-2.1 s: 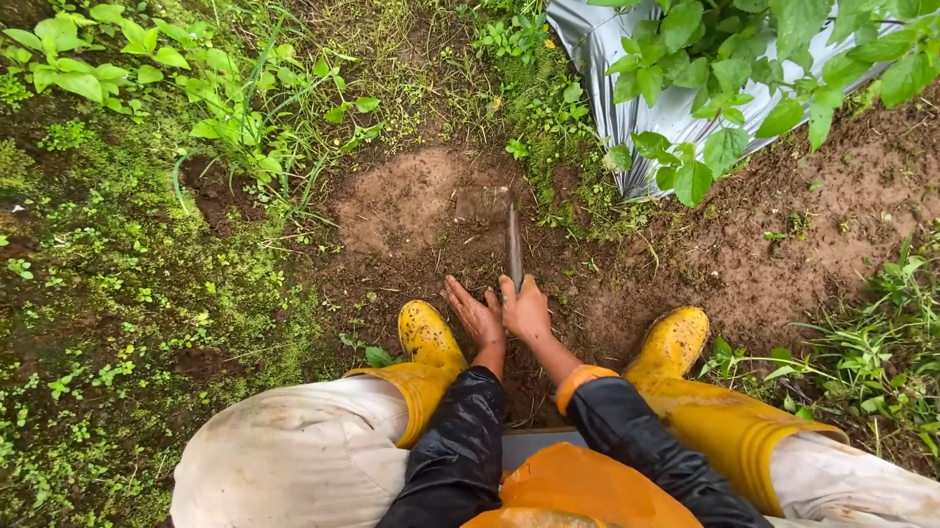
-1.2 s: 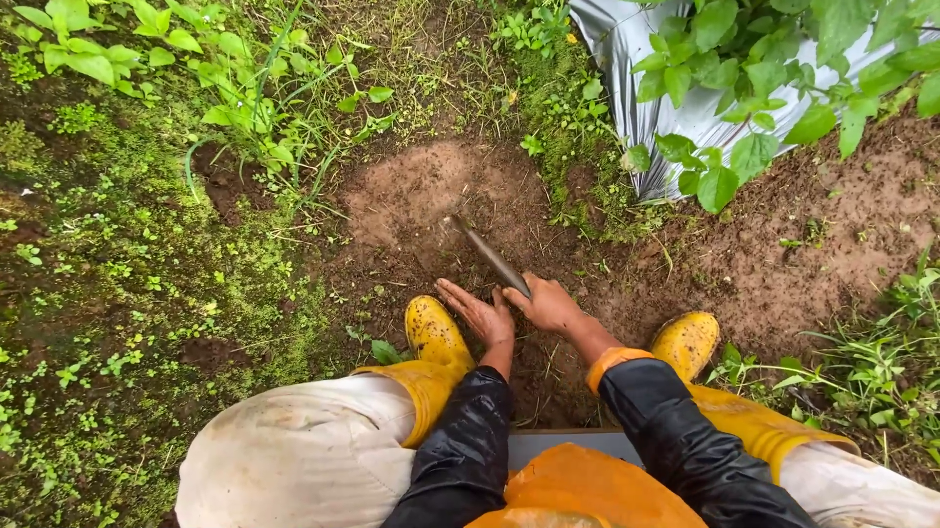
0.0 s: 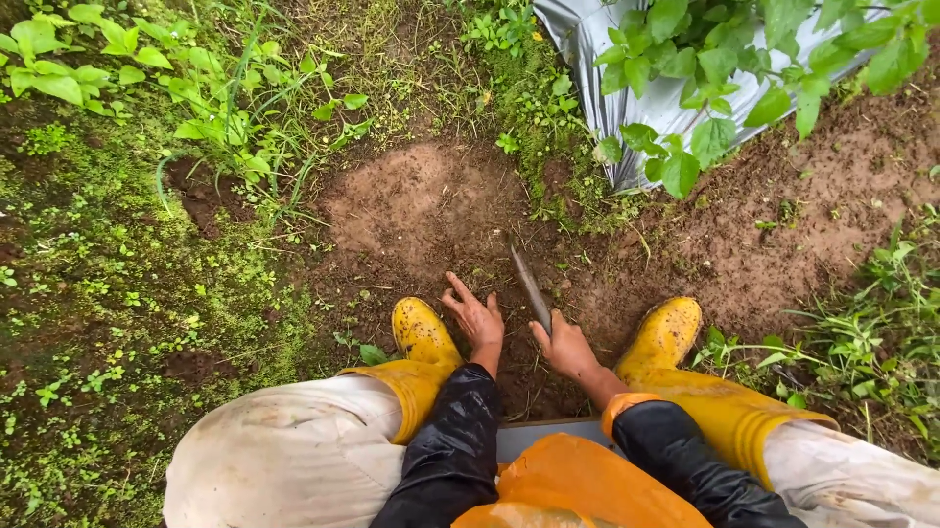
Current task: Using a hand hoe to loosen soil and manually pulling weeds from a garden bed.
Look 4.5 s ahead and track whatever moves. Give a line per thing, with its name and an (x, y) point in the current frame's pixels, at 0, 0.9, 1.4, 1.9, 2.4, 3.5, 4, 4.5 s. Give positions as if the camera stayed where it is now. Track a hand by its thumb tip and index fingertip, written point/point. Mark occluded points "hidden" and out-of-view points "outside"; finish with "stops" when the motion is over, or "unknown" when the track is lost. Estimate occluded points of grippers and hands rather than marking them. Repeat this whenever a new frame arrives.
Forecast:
hand hoe with wooden handle: (521, 268) (572, 286) (645, 292) (786, 325) outside (939, 434) (752, 300) (631, 250)
clump of soil and weed scraps: hidden (545, 266) (626, 253) (773, 275) outside outside hidden hidden
left hand: (492, 297)/(447, 273) (531, 291)/(503, 259) (611, 281)/(594, 234) (743, 298)/(751, 238) (924, 478)/outside (835, 370)/(823, 368) (657, 265)/(651, 278) (577, 249)/(571, 249)
right hand: (536, 324)/(549, 323) (561, 335)/(560, 354) (626, 339)/(611, 351) (729, 364)/(705, 378) (900, 508)/(860, 510) (811, 427)/(815, 445) (671, 348)/(678, 358) (583, 330)/(594, 337)

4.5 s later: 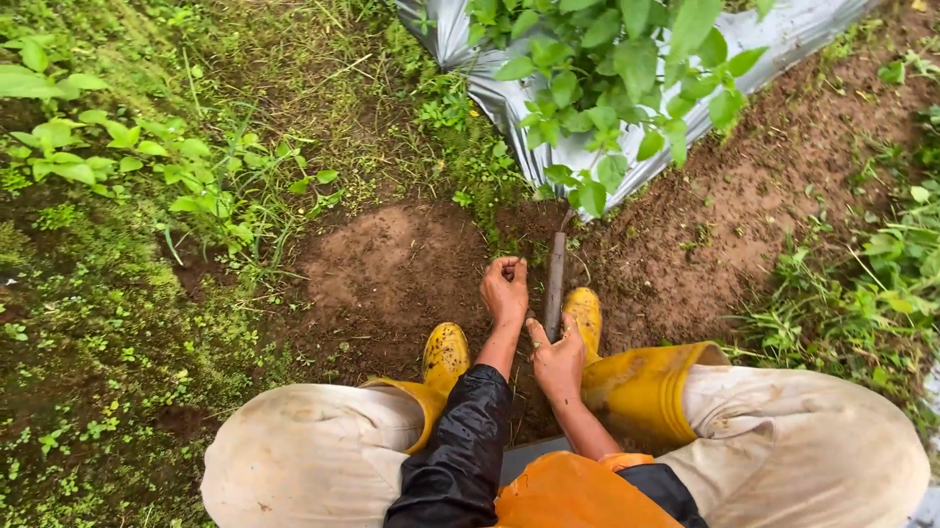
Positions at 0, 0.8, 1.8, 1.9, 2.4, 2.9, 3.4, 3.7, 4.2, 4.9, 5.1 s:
hand hoe with wooden handle: (558, 252) (487, 219) (541, 183) (538, 184) (532, 191) (526, 198) (537, 186) (539, 181) (531, 191) (482, 247) (492, 273)
left hand: (521, 263)/(517, 265) (450, 256)/(452, 260) (501, 196)/(492, 190) (507, 190)/(501, 183) (503, 190)/(502, 176) (498, 199)/(493, 189) (498, 200)/(494, 192) (496, 201)/(490, 193) (493, 200)/(488, 194) (470, 211)/(464, 208) (480, 213)/(475, 207)
right hand: (533, 324)/(543, 329) (467, 283)/(476, 286) (527, 250)/(544, 247) (527, 251)/(543, 247) (527, 255)/(547, 247) (524, 263)/(542, 255) (529, 255)/(552, 247) (532, 253)/(549, 246) (526, 263)/(545, 251) (488, 263)/(501, 269) (511, 199)/(513, 198)

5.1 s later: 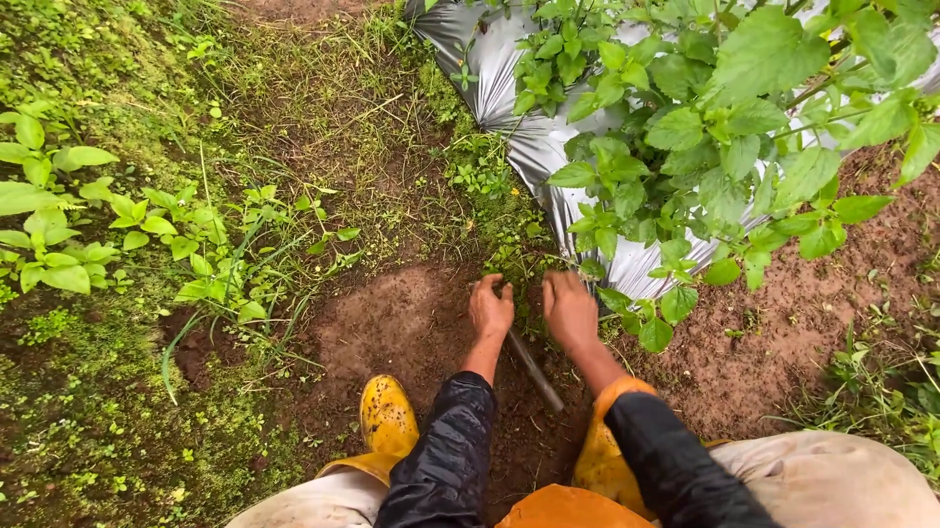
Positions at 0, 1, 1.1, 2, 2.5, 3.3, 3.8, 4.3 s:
small bunch of leafy weeds: (589, 270) (542, 232) (547, 239) hidden hidden (504, 242) (516, 243) (501, 256)
left hand: (509, 288)/(502, 279) (524, 279)/(520, 257) (525, 278)/(518, 257) (525, 284)/(534, 271) (510, 277)/(503, 255) (512, 283)/(505, 265) (508, 285)/(502, 268) (493, 290)/(486, 279)
right hand: (547, 281)/(547, 278) (555, 217)/(557, 224) (555, 216)/(555, 216) (533, 224)/(534, 225) (526, 259)/(524, 241) (515, 272)/(522, 245) (518, 231)/(528, 235) (514, 243)/(514, 239)

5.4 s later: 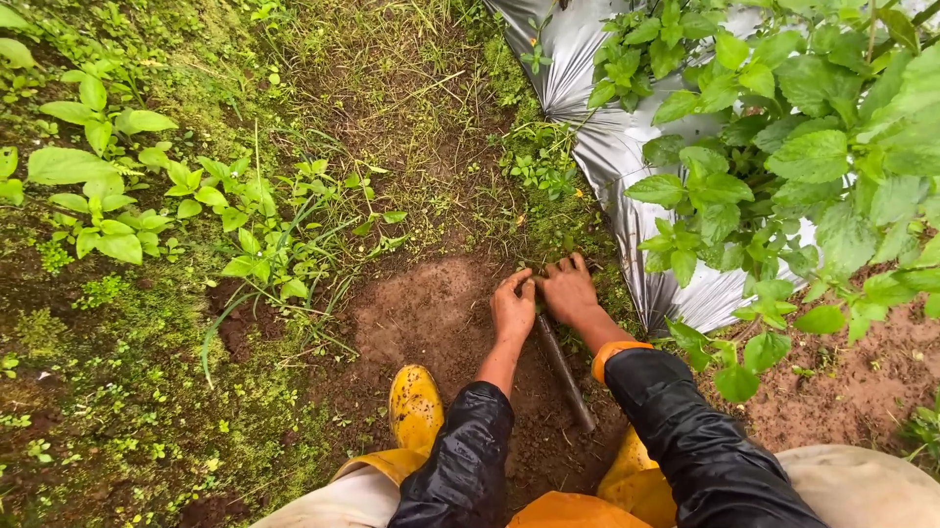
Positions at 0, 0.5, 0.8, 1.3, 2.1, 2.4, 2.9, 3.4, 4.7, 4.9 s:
hand hoe with wooden handle: (558, 361) (558, 361) (558, 361) (558, 361) (558, 361) (558, 361) (558, 361) (558, 361) (554, 293) (566, 261)
small bunch of leafy weeds: hidden hidden (527, 259) (523, 274) (521, 278) (523, 277) (523, 278) (524, 278) (512, 286) (518, 293)
left hand: (531, 286)/(533, 275) (533, 297)/(531, 286) (530, 296)/(523, 284) (543, 294)/(537, 282) (545, 293)/(540, 279) (547, 294)/(542, 282) (548, 296)/(543, 283) (546, 297)/(540, 285) (514, 294)/(506, 273) (521, 308)/(514, 289)
right hand: (551, 287)/(542, 283) (546, 282)/(545, 284) (544, 263)/(538, 241) (560, 234)/(571, 239) (590, 208)/(588, 196) (594, 210)/(593, 214) (580, 249)/(581, 239) (555, 269)/(548, 262) (556, 355)/(574, 339) (570, 319)/(585, 301)

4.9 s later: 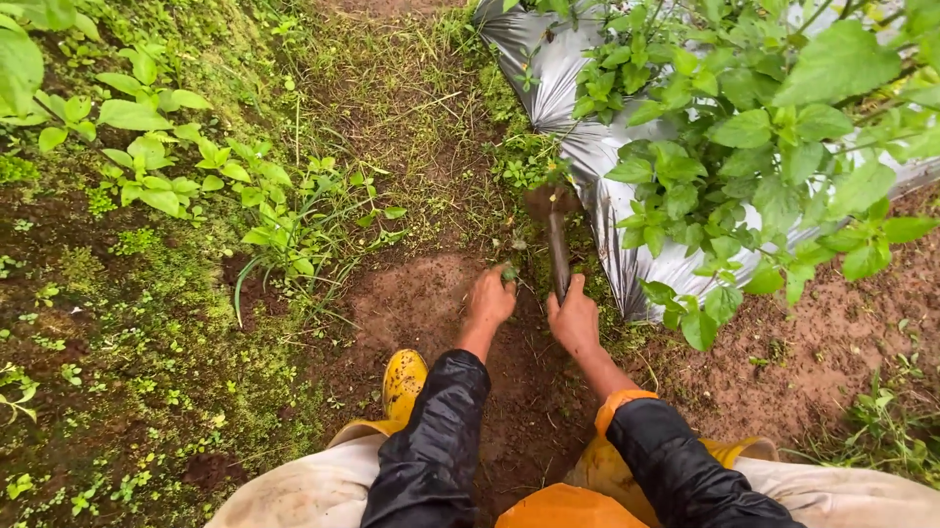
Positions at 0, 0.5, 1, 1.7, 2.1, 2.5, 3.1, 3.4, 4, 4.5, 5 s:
hand hoe with wooden handle: (555, 232) (547, 226) (545, 250) (540, 213) (532, 253) (533, 207) (537, 277) (519, 299) (529, 260) (527, 214) (519, 195)
small bunch of leafy weeds: (508, 274) (508, 276) (508, 278) (507, 276) (501, 278) (505, 274) (502, 274) (487, 295) stops
left hand: (511, 286)/(505, 270) (515, 300)/(507, 286) (518, 303)/(507, 287) (517, 305)/(505, 286) (515, 307)/(505, 288) (514, 307)/(502, 289) (514, 309)/(499, 287) (493, 310)/(479, 292) (496, 309)/(483, 291) (499, 312)/(485, 293) (503, 313)/(487, 293)
right hand: (555, 295)/(569, 280) (545, 285)/(564, 270) (538, 308)/(555, 299) (535, 271)/(554, 260) (531, 309)/(547, 300) (530, 254)/(545, 251) (522, 335)/(527, 340) (514, 352)/(520, 363) (519, 302)/(526, 318) (516, 251)/(526, 265) (508, 229)/(519, 245)

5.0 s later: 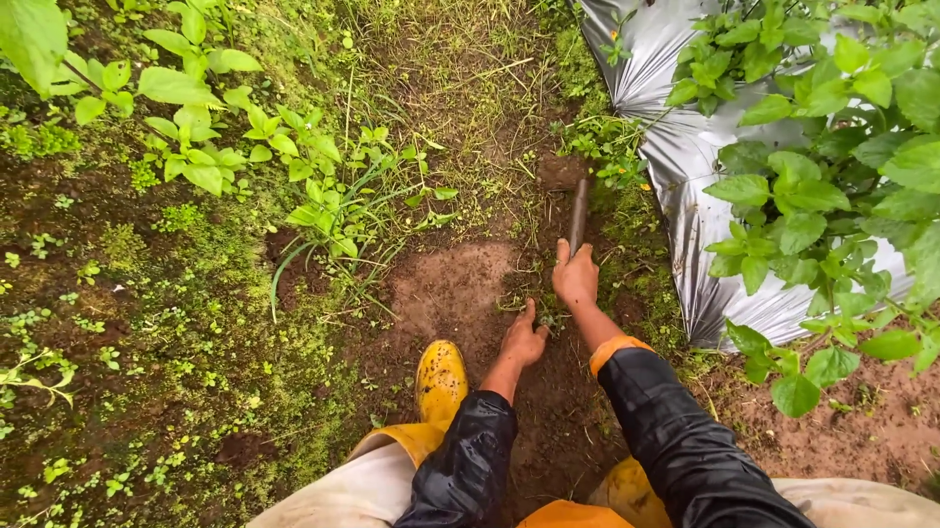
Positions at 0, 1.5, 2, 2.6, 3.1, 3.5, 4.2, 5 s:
hand hoe with wooden handle: (579, 202) (572, 307) (595, 231) (568, 214) (565, 229) (567, 252) (563, 242) (574, 219)
right hand: (561, 239)/(571, 255) (563, 358)/(562, 379) (575, 275)/(574, 291) (562, 246)/(553, 268) (559, 262)/(553, 283) (559, 298)/(558, 317) (557, 275)/(552, 296) (567, 255)/(564, 278)

